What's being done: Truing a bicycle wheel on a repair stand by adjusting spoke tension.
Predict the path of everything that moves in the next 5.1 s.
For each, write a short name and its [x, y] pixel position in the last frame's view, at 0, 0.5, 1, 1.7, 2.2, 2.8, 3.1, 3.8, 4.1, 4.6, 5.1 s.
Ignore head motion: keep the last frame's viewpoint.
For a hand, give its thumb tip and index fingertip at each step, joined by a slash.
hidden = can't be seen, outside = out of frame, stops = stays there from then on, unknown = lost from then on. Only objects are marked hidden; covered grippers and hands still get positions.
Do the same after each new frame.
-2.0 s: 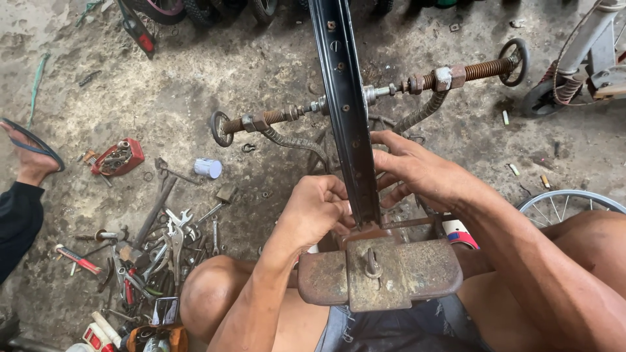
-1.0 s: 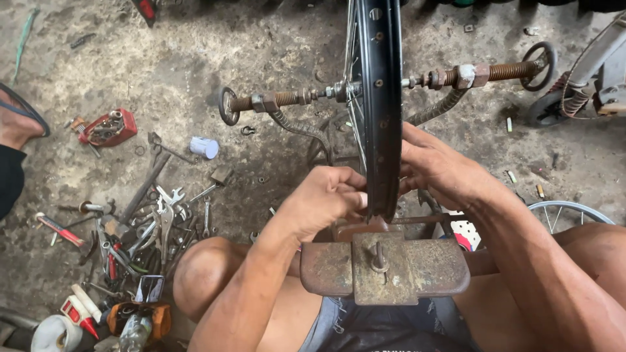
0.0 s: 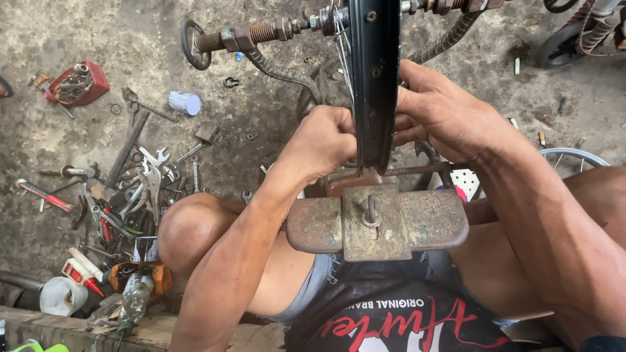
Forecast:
black spoked bicycle wheel: [373, 54] [384, 58] [386, 60] [391, 57] [384, 59] [394, 51] [391, 48] [387, 39] [391, 32] stops
round silver spoke wrench: [351, 134] [340, 119] [328, 103] [332, 102] [333, 99] [329, 97] [327, 97] [324, 94] stops
left hand: [370, 148]/[357, 148] [378, 146]/[353, 150] [328, 99]/[319, 104] [331, 97]/[321, 101] [331, 96]/[321, 99] [329, 94]/[317, 98] [327, 92]/[316, 96] stops
right hand: [380, 89]/[366, 81] [388, 91]/[373, 89] [385, 105]/[375, 77] [387, 103]/[383, 82] [413, 138]/[407, 108] [417, 139]/[401, 127] [411, 126]/[400, 124] [407, 177]/[394, 162] [414, 137]/[401, 127] [411, 126]/[401, 117] [410, 124]/[401, 119]

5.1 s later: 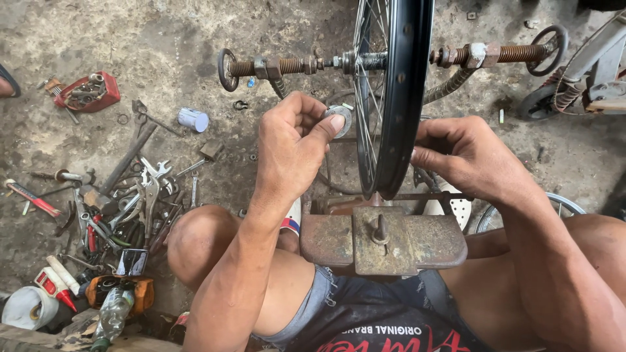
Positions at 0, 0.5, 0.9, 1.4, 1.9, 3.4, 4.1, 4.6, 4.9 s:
black spoked bicycle wheel: [396, 76] [397, 67] [396, 51] [383, 55] [384, 55] [386, 54] [378, 62] [379, 62] [387, 57]
round silver spoke wrench: [337, 121] [338, 117] [329, 110] [321, 102] [317, 100] [300, 97] hidden hidden hidden
left hand: [339, 118]/[328, 122] [338, 114]/[329, 114] [329, 107]/[320, 109] [321, 97]/[313, 100] [317, 95]/[308, 96] [299, 89]/[298, 85] [352, 132]/[351, 103] [364, 111]/[374, 57] [341, 150]/[374, 112]
right hand: [410, 155]/[402, 150] [407, 110]/[417, 47] [409, 83]/[393, 50] [425, 161]/[395, 155] [409, 160]/[404, 138] [411, 155]/[401, 132] [406, 150]/[399, 134] [406, 160]/[396, 143] [410, 153]/[404, 129]

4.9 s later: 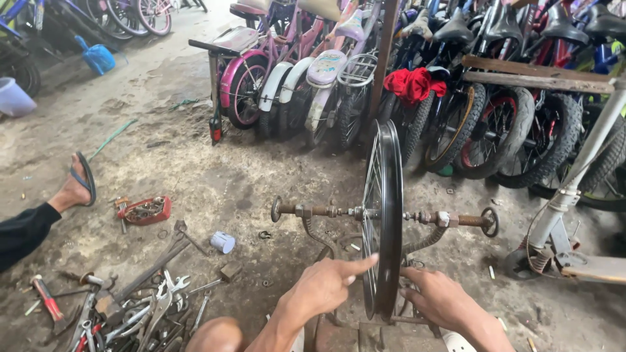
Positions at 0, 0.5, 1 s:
left hand: [350, 278]/[375, 253] [342, 297]/[340, 295] [345, 297]/[342, 291]

